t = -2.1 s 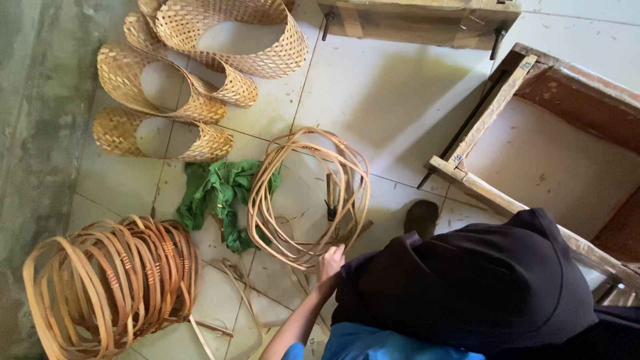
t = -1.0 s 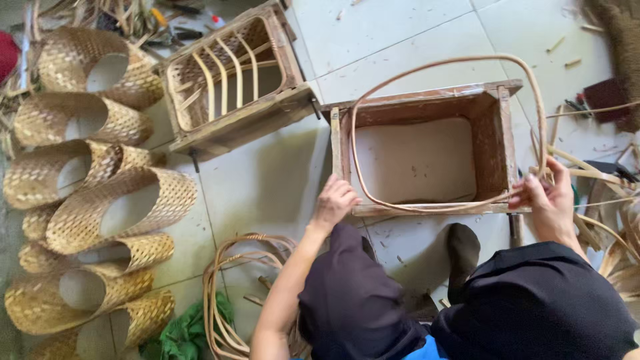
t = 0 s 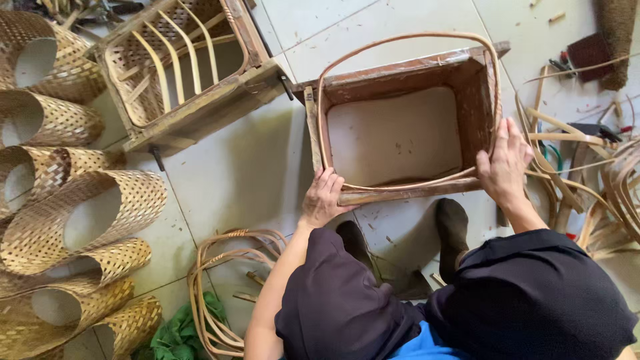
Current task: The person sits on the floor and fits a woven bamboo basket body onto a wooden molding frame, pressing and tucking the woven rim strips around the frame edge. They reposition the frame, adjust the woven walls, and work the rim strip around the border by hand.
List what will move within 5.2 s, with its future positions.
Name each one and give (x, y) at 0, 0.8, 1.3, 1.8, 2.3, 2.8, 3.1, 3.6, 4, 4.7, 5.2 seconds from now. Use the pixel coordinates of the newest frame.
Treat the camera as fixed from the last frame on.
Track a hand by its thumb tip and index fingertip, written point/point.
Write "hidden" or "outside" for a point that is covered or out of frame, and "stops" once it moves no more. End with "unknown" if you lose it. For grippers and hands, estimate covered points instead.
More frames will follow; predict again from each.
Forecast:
rattan rim hoop: (410, 112) (398, 129) (400, 130) (403, 127) (397, 147) (398, 146) (398, 149) (401, 150) (401, 151) (396, 154) (396, 158)
left hand: (355, 206)/(341, 179) (348, 213)/(340, 197) (352, 208)/(339, 194) (361, 204)/(344, 190) (359, 220)/(344, 209) (359, 225)/(343, 211) (354, 218)/(339, 208) (320, 153)/(307, 156) (324, 148)/(312, 144) (384, 130)/(377, 125) (384, 130)/(378, 125)
right hand: (480, 154)/(505, 120) (479, 172)/(494, 135) (487, 199)/(475, 173) (482, 188)/(478, 174) (470, 204)/(482, 192) (400, 88)/(385, 72) (393, 107)/(378, 96) (398, 123)/(381, 113) (396, 123)/(383, 113) (485, 124)/(492, 87) (480, 121)/(488, 80)

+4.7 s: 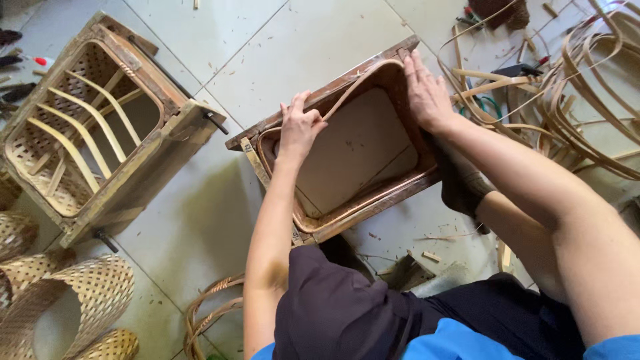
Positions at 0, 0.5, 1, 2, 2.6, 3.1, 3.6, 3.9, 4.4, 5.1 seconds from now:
rattan rim hoop: (345, 145) (347, 149) (348, 144) (352, 155) (350, 156) (346, 159) (347, 159) (349, 154) stops
left hand: (325, 126)/(318, 123) (326, 126)/(318, 123) (329, 119)/(322, 116) (339, 116)/(313, 109) (343, 132)/(318, 106) (378, 226)/(372, 196) (378, 227)/(374, 203) (380, 220)/(373, 202) (380, 220)/(374, 200) (384, 222)/(378, 199)
right hand: (416, 90)/(409, 54) (410, 89)/(403, 49) (460, 151)/(437, 139) (358, 212)/(358, 210) (378, 220)/(359, 201) (427, 208)/(392, 192) (400, 214)/(382, 201) (333, 143)/(310, 116) (307, 115)/(291, 101) (294, 119)/(290, 108)

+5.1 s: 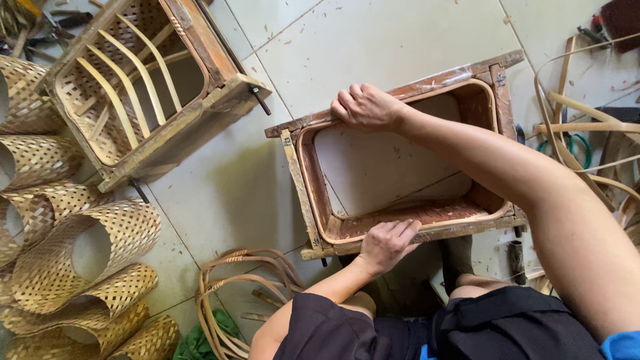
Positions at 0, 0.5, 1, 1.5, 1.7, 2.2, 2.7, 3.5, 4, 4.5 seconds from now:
rattan rim hoop: (400, 165) (397, 166) (398, 167) (394, 172) (394, 173) (390, 171) (386, 171) (386, 171) (397, 168) (397, 167)
left hand: (414, 247)/(415, 222) (418, 246)/(416, 224) (401, 123)/(377, 89) (396, 116)/(374, 101) (397, 116)/(375, 96) (402, 253)/(405, 224) (400, 255)/(406, 230) (413, 254)/(409, 225) (415, 252)/(414, 222) (374, 143)/(367, 102)
right hand: (345, 109)/(343, 96) (349, 111)/(346, 97) (394, 225)/(393, 214) (384, 238)/(389, 231) (400, 250)/(390, 224) (442, 252)/(415, 220) (506, 224)/(495, 215) (507, 213)/(511, 207) (545, 353)/(502, 323) outside

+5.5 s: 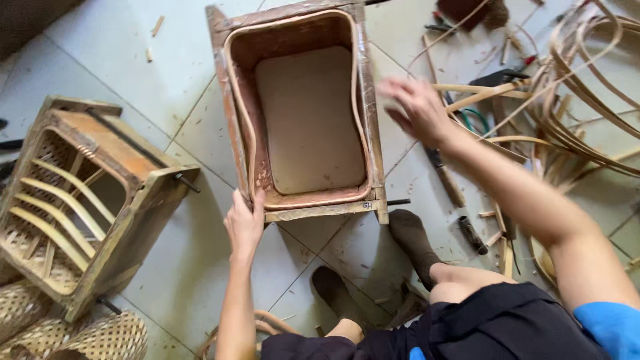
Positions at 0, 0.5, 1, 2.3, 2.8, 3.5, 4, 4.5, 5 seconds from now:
rattan rim hoop: (298, 108) (287, 120) (291, 125) (319, 171) stops
wooden box molding frame: (298, 112) (286, 120) (290, 123) (314, 181) stops
dark metal socket wrench: (472, 235) (473, 236) (456, 219) (402, 192) hidden hidden hidden (447, 204) (403, 40)
left hand: (261, 195)/(246, 195) (249, 230)/(247, 229) (263, 242)/(254, 247) (278, 229)/(274, 234) (288, 223)/(281, 227) (289, 219)/(281, 229) (291, 222)/(286, 228) (276, 251)/(261, 223) (235, 88)/(241, 98)
right hand: (392, 114)/(385, 94) (460, 218)/(465, 211) (442, 229)/(437, 209) (399, 209)/(398, 197) (410, 199)/(409, 180) (417, 189)/(411, 180) (416, 189)/(412, 184) (448, 212)/(439, 199) (382, 55)/(382, 43)

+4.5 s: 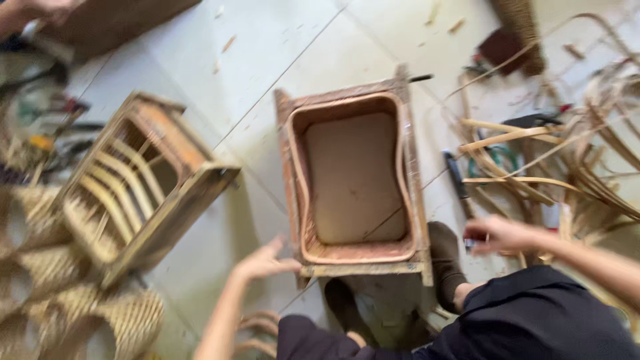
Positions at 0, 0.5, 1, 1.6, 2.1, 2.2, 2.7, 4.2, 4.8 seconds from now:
rattan rim hoop: (352, 178) (352, 178) (352, 178) (352, 178) (352, 178) (352, 178) (352, 178) (352, 178) (332, 164)
wooden box molding frame: (352, 180) (352, 180) (352, 180) (352, 180) (352, 180) (352, 180) (352, 180) (352, 185) (336, 171)
dark metal socket wrench: (470, 240) (438, 85) (405, 97) (428, 90) (429, 93) (428, 95) (428, 93) (480, 111) (480, 111)
left hand: (297, 260)/(286, 232) (284, 107)/(287, 116) (278, 117)/(282, 124) (281, 117)/(283, 126) (280, 119)/(282, 128) (280, 119)/(281, 128) (279, 120)/(280, 127) (310, 245)/(281, 225) (256, 184)/(253, 164)
right hand: (471, 249)/(463, 235) (422, 93)/(423, 82) (396, 125)/(403, 116) (397, 105)/(397, 95) (402, 98)/(399, 90) (402, 101)/(401, 97) (405, 98)/(402, 92) (434, 144)/(409, 126) (399, 200)/(386, 192)

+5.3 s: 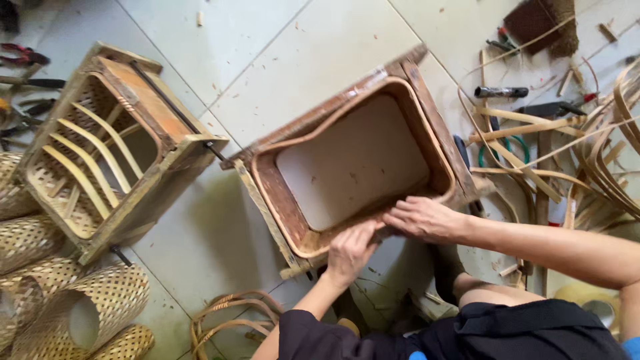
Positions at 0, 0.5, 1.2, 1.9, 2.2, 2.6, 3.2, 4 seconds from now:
rattan rim hoop: (352, 170) (358, 176) (356, 180) (360, 187) (359, 186) (356, 181) (323, 169) (323, 169)
left hand: (379, 238)/(377, 221) (334, 208)/(324, 192) (332, 151)/(308, 121) (348, 138)/(322, 121) (383, 265)/(374, 228) (382, 257)/(380, 239) (404, 205)/(402, 179) outside
right hand: (403, 237)/(387, 218) (309, 155)/(292, 118) (354, 194)/(336, 183) (382, 260)/(369, 236) (411, 254)/(386, 231) (389, 198)/(361, 185) (296, 151)/(279, 125) (276, 200)/(255, 185)

